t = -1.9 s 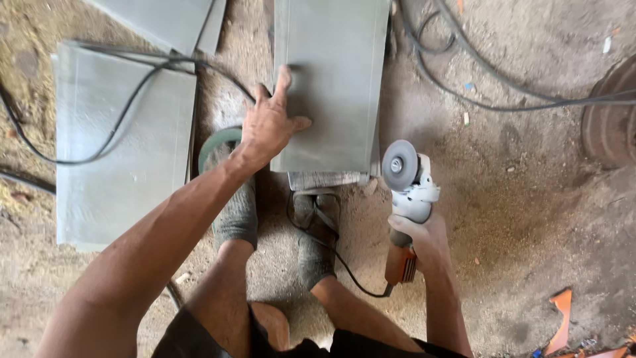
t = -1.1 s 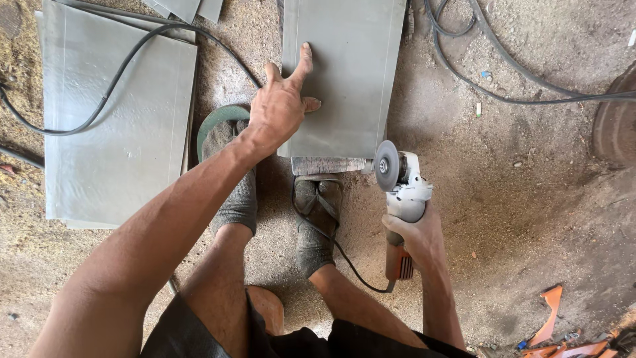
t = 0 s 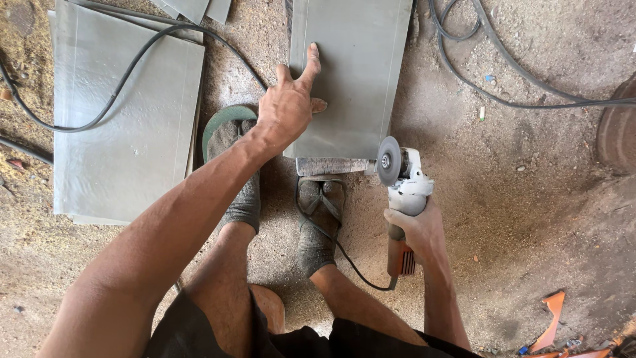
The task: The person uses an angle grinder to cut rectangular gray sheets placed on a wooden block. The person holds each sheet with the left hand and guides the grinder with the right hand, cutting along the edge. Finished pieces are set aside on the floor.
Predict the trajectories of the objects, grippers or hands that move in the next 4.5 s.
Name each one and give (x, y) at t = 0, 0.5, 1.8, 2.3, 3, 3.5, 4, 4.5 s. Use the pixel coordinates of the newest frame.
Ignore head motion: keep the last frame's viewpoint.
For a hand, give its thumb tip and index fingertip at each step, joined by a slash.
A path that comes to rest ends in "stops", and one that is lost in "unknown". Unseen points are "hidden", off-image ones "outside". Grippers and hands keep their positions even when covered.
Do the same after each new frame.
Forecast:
angle grinder: (406, 203) (406, 196) (407, 182) (409, 173) (411, 158) (410, 145) (411, 130) (412, 118)
rectangular gray sheet: (347, 66) (347, 71) (348, 87) (350, 91) (349, 95) (347, 98) stops
left hand: (324, 107)/(316, 47) (325, 110)/(315, 53) (326, 125)/(319, 73) (327, 130)/(318, 78) (328, 134)/(318, 82) (325, 135)/(317, 85) (325, 137)/(317, 88) (323, 139)/(316, 91)
right hand: (388, 213)/(402, 195) (389, 208)/(397, 195) (390, 193)/(398, 179) (391, 184)/(398, 170) (393, 170)/(400, 155) (392, 160)/(397, 145) (395, 145)/(399, 130) (396, 134)/(398, 121)

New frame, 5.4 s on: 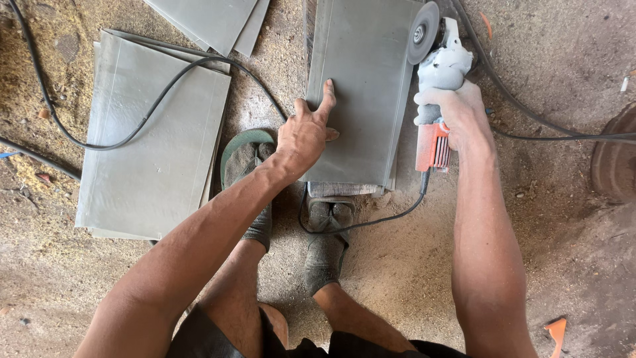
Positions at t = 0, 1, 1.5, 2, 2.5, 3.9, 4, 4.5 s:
angle grinder: (439, 78) (439, 52) (433, 86) (421, 180) (417, 235) (424, 200) (426, 194) (427, 178)
rectangular gray sheet: (361, 91) (355, 95) (356, 99) (359, 103) (362, 109) (371, 113) stops
left hand: (337, 134)/(331, 81) (332, 137)/(325, 87) (333, 141)/(327, 90) (336, 143)/(329, 91) (342, 146)/(334, 95) (350, 149)/(343, 101) stops
right hand: (422, 96)/(425, 87) (421, 71)/(422, 65) (415, 106)/(417, 96) (403, 193)/(411, 176) (402, 245)/(405, 238) (409, 212)/(412, 199) (409, 205)/(415, 192) (411, 190)/(416, 177)

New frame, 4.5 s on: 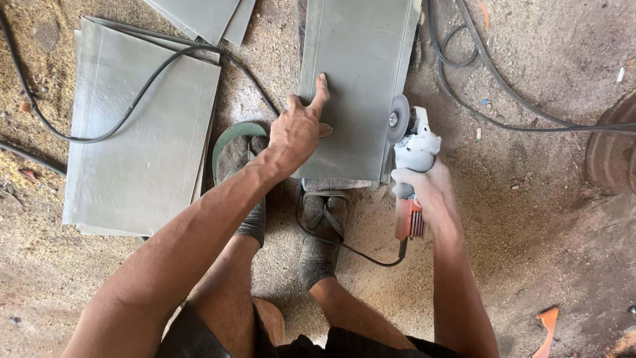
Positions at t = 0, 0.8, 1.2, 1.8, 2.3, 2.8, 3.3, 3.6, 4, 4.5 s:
angle grinder: (414, 161) (423, 121) (424, 112) (426, 89) (428, 75) (431, 59) (439, 71) (456, 147) (444, 174) (418, 206)
rectangular gray sheet: (353, 87) (355, 86) (355, 85) (353, 84) (352, 84) (352, 83) (346, 76) (295, 55) (319, 55) (352, 67)
left hand: (331, 128)/(322, 75) (332, 130)/(326, 78) (332, 130)/(325, 76) (332, 130)/(326, 78) (332, 129)/(325, 78) (330, 130)/(325, 78) (308, 101)/(301, 68) (332, 1)/outside (312, 67)/(275, 13) (333, 105)/(328, 49)
right hand: (397, 175)/(403, 160) (405, 136)/(411, 122) (406, 128)/(410, 114) (409, 104)/(413, 92) (412, 91)/(415, 80) (414, 75)/(415, 69) (424, 84)/(424, 79) (446, 151)/(441, 145) (436, 175)/(435, 166) (402, 215)/(405, 204)

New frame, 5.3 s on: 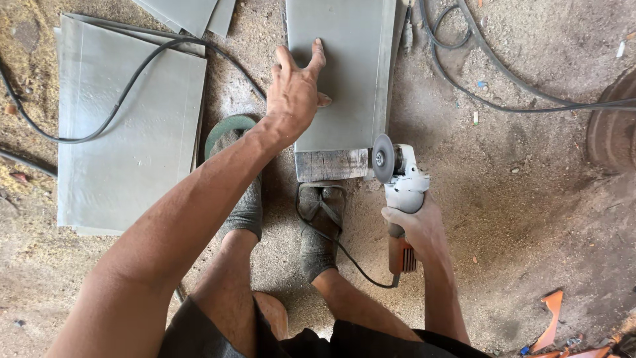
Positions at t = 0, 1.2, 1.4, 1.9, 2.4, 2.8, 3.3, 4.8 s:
angle grinder: (404, 202) (404, 194) (405, 191) (406, 183) (408, 172) (410, 164) (412, 151) (413, 109)
right hand: (387, 211)/(400, 190) (386, 205)/(395, 189) (387, 203)/(396, 186) (389, 196)/(397, 182) (391, 186)/(397, 175) (393, 179)/(396, 167) (394, 168)/(401, 152) (395, 125)/(400, 111)

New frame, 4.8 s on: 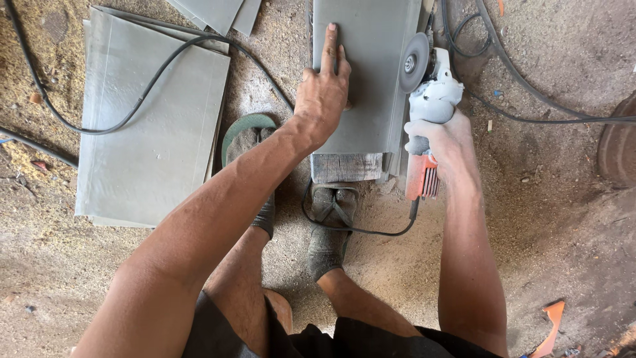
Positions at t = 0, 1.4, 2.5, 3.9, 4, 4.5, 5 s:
angle grinder: (430, 111) (438, 56) (439, 25) (430, 107) (426, 124) (416, 195) (411, 201)
rectangular gray sheet: (363, 61) (362, 61) (362, 69) (363, 75) (362, 76) (362, 81) (362, 83)
left hand: (337, 105)/(340, 42) (344, 108)/(342, 48) (319, 101)/(347, 59) (320, 109)/(349, 66) (321, 109)/(349, 66) (337, 121)/(348, 70) (340, 123)/(349, 71)
right hand: (411, 126)/(417, 113) (419, 75)/(421, 63) (422, 41)/(423, 37) (410, 123)/(414, 106) (407, 142)/(412, 123) (400, 209)/(405, 197) (396, 214)/(401, 204)

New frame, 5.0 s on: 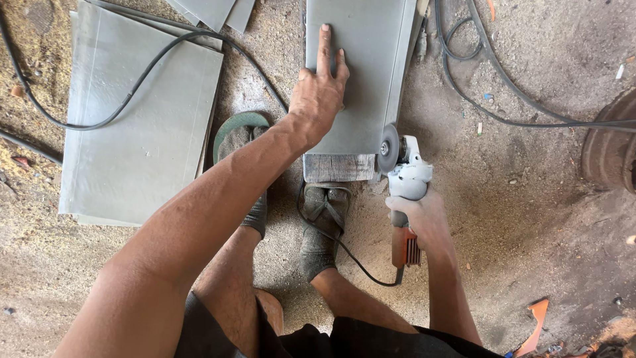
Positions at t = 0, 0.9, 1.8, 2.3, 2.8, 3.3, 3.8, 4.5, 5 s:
angle grinder: (406, 190) (415, 153) (421, 112) (430, 84) (436, 56) (437, 40) (432, 37) (437, 54) (417, 144)
left hand: (332, 105)/(342, 48) (332, 107)/(343, 48) (309, 92)/(338, 59) (318, 99)/(346, 52) (316, 95)/(345, 52) (315, 95)/(347, 50) (316, 98)/(347, 53) (326, 101)/(310, 58) unknown
right hand: (390, 203)/(395, 193) (396, 168)/(401, 153) (402, 128)/(407, 112) (411, 99)/(416, 85) (416, 76)/(421, 64) (416, 58)/(420, 48) (411, 55)/(415, 47) (421, 68)/(422, 62) (408, 148)/(406, 140)

